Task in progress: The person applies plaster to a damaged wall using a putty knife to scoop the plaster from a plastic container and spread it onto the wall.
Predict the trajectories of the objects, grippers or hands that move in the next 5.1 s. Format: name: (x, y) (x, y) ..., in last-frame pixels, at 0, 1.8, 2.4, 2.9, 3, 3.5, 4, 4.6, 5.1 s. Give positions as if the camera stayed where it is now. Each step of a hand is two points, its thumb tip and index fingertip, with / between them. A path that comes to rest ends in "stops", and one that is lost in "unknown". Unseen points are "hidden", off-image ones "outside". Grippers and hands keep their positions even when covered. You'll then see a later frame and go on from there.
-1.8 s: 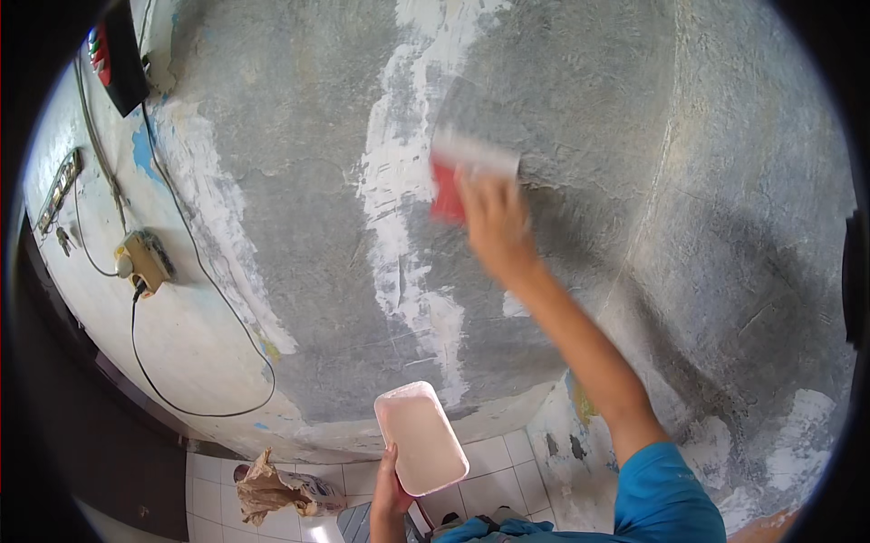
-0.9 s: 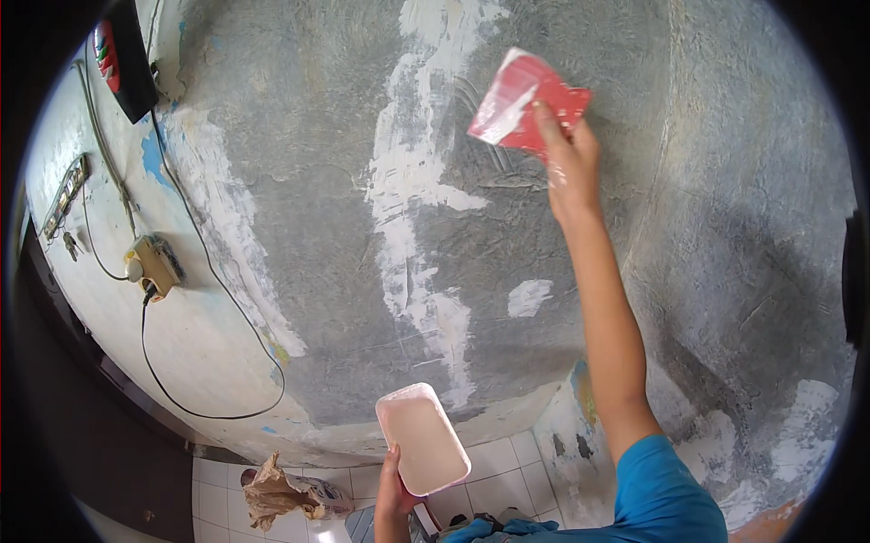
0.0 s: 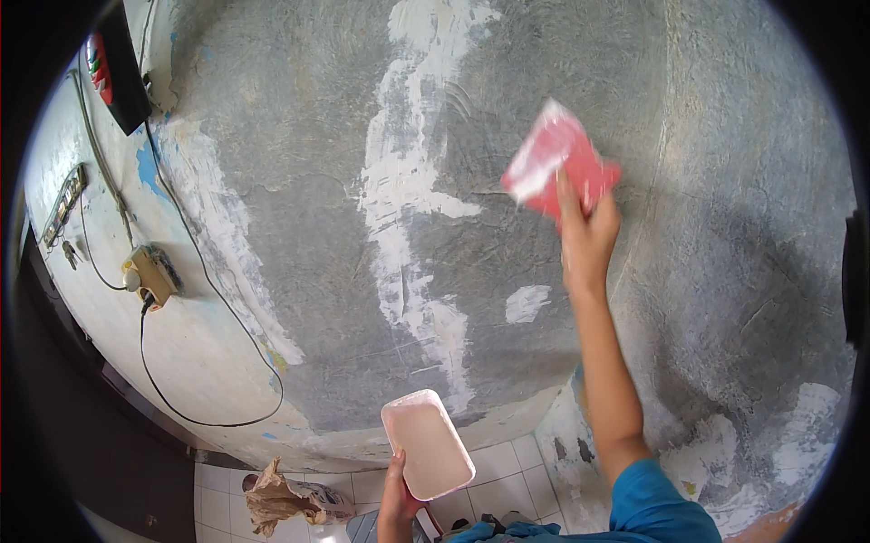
red plastic putty knife: (556, 164) (418, 429) (421, 440) (428, 429) (418, 441) (435, 427) (421, 427) (428, 430) (446, 411)
pink rectangular plaster container: (428, 445) (414, 450) (418, 450) (423, 445) (421, 444) (429, 441) (439, 443) (443, 443) (445, 438)
left hand: (398, 451)/(418, 440) (406, 465)/(394, 450) (402, 462)/(404, 447) (405, 458)/(407, 444) (405, 456)/(413, 442) (412, 451)/(416, 437) (422, 455)/(424, 440) stops
right hand: (563, 181)/(563, 168) (432, 436)/(434, 427) (434, 447)/(436, 437) (440, 436)/(437, 422) (435, 449)/(433, 437) (452, 436)/(448, 419) (438, 438)/(435, 420) (437, 435)/(438, 423) (464, 417)/(466, 408)

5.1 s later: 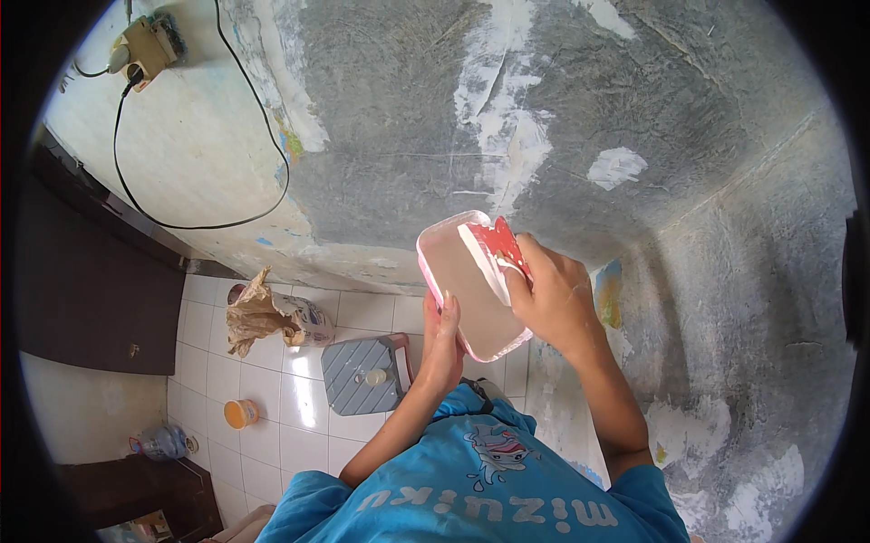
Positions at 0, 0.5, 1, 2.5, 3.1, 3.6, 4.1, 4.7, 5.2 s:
red plastic putty knife: (495, 252) (505, 244) (520, 274) hidden outside hidden hidden outside outside
pink rectangular plaster container: (474, 285) (475, 280) (488, 290) (483, 298) (478, 301) (472, 300) (469, 299) (459, 296) (462, 296)
left hand: (448, 295)/(444, 275) (460, 288)/(448, 275) (444, 279)/(460, 274) (448, 288)/(470, 289) (443, 292)/(466, 294) (439, 293)/(462, 293) (435, 293)/(458, 292) (424, 290)/(449, 287) (430, 290)/(452, 289)
right hand: (515, 268)/(520, 257) (521, 266)/(523, 251) (559, 275)/(543, 265) unknown

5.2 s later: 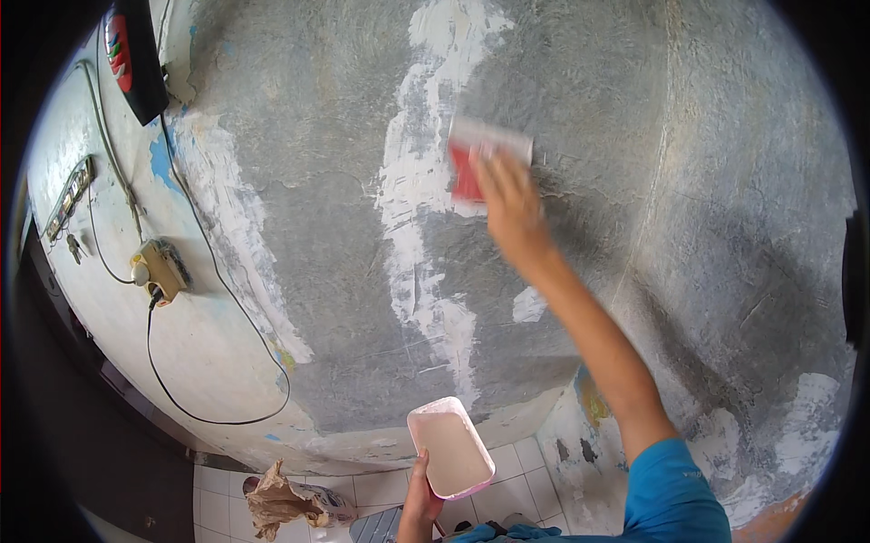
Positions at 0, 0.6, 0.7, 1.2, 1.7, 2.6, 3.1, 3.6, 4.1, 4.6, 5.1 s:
red plastic putty knife: (483, 160) (470, 243) (473, 196) (476, 221) (473, 179) (466, 300) (440, 408) (441, 439) (445, 442) (445, 420) (431, 420)
pink rectangular plaster container: (450, 448) (445, 446) (444, 445) (441, 446) (439, 442) (436, 430) (442, 443) (442, 448) (443, 451) (448, 451) (450, 449)
left hand: (422, 450)/(441, 445) (415, 449)/(437, 442) (415, 450)/(436, 445) (411, 448)/(432, 442) (411, 445)/(431, 439) (405, 440)/(422, 430) (435, 455)/(426, 443) (429, 460)/(426, 447) (419, 462)/(430, 446) (423, 462)/(433, 447) (429, 458)/(434, 447)
right hand: (493, 191)/(477, 156) (484, 252)/(463, 230) (488, 218)/(469, 192) (490, 243)/(471, 217) (486, 209)/(467, 179) (491, 321)/(474, 298) (458, 426)/(450, 405) (461, 453)/(452, 434) (464, 455)/(460, 441) (464, 435)/(459, 416) (447, 433)/(444, 417)

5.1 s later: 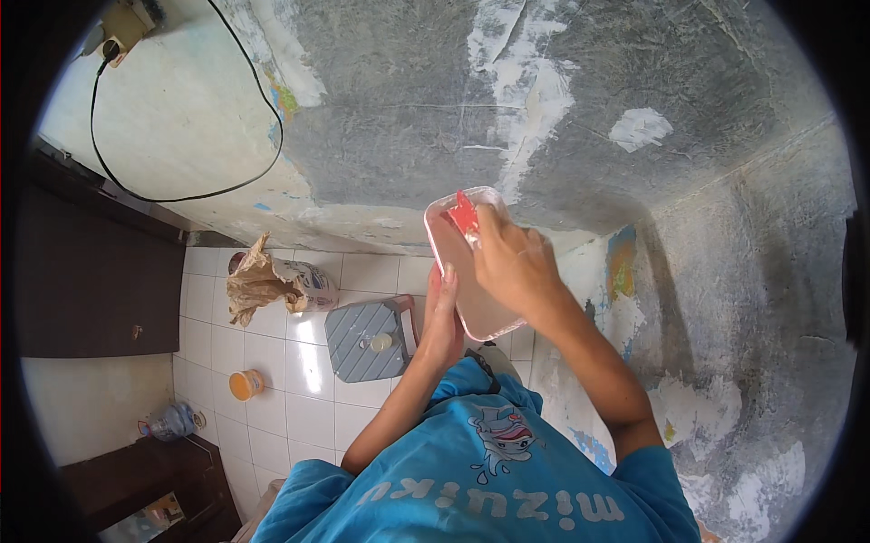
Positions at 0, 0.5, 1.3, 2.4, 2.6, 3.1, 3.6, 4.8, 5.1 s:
red plastic putty knife: (465, 217) (467, 249) (454, 237) (476, 226) (455, 248) (471, 213) (444, 211) (474, 230) (445, 230)
pink rectangular plaster container: (474, 263) (468, 256) (467, 254) (462, 256) (459, 252) (462, 255) (462, 250) (454, 250) (467, 250)
left hand: (447, 270)/(452, 252) (444, 263)/(445, 246) (439, 265)/(448, 244) (433, 264)/(437, 244) (430, 262)/(435, 242) (429, 263)/(441, 245) (430, 260)/(442, 241) (427, 258)/(435, 239) (434, 258)/(444, 239)
right hand: (481, 242)/(484, 218) (483, 276)/(481, 244) (463, 270)/(466, 237) (492, 252)/(496, 221) (467, 275)/(474, 246) (486, 239)/(493, 210) (456, 236)/(464, 213) (489, 255)/(493, 232) (458, 258)/(464, 231)

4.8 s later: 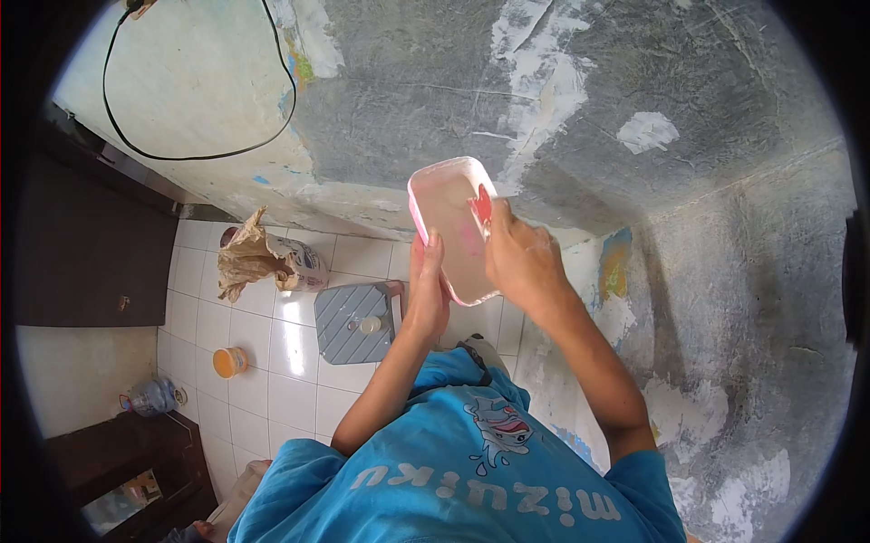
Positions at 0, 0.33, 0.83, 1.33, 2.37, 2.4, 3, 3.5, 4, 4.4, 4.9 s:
red plastic putty knife: (481, 212) (453, 209) (477, 216) (478, 193) (506, 203) (510, 199) (551, 198) (561, 272) (597, 262) (609, 215) (660, 165)
pink rectangular plaster container: (458, 231) (471, 233) (456, 230) (474, 240) (486, 232) (488, 231) (501, 238) (503, 251) stops
left hand: (431, 235)/(439, 220) (439, 237)/(449, 220) (430, 235)/(437, 217) (444, 243)/(451, 223) (448, 232)/(463, 217) (449, 231)/(463, 216) (461, 221)/(478, 220) (473, 227)/(485, 229) (471, 228)/(487, 228) (482, 233)/(489, 235) (475, 235)/(489, 233)
right hand: (493, 238)/(499, 216) (463, 238)/(471, 212) (490, 242)/(495, 216) (490, 220)/(497, 194) (529, 217)/(537, 185) (532, 216)/(540, 184) (585, 218)/(575, 188) (591, 290)/(580, 287) (624, 285)/(620, 281) (623, 242)/(634, 221) (683, 182)/(686, 161)

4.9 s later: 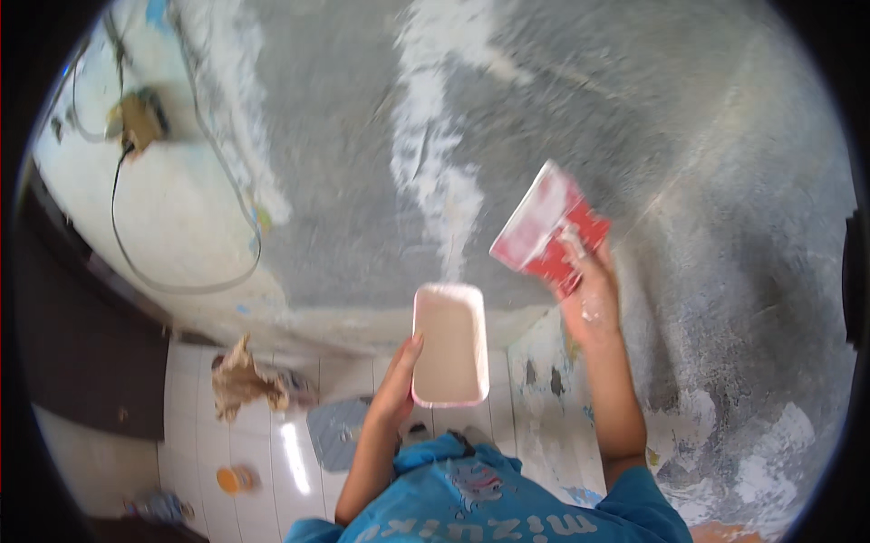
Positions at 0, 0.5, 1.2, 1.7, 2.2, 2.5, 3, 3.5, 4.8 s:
red plastic putty knife: (551, 231) (561, 31) (521, 72) (510, 75) (506, 68) outside outside outside (477, 146)
pink rectangular plaster container: (449, 345) (439, 344) (431, 341) (428, 341) (423, 341) (425, 344) (426, 344) (421, 339) (412, 337)
left hand: (416, 336)/(434, 332) (403, 338)/(425, 335) (398, 334)/(418, 332) (395, 334)/(417, 334) (390, 335)/(413, 332) (394, 338)/(415, 337) (393, 337)/(416, 337) (390, 335)/(412, 332) (382, 332)/(403, 329)
right hand: (572, 237)/(577, 215) (559, 64)/(559, 25) (523, 102)/(517, 62) (518, 99)/(509, 59) (521, 100)/(498, 62) (616, 31)/outside (620, 30)/outside (611, 35)/outside (489, 166)/(473, 130)

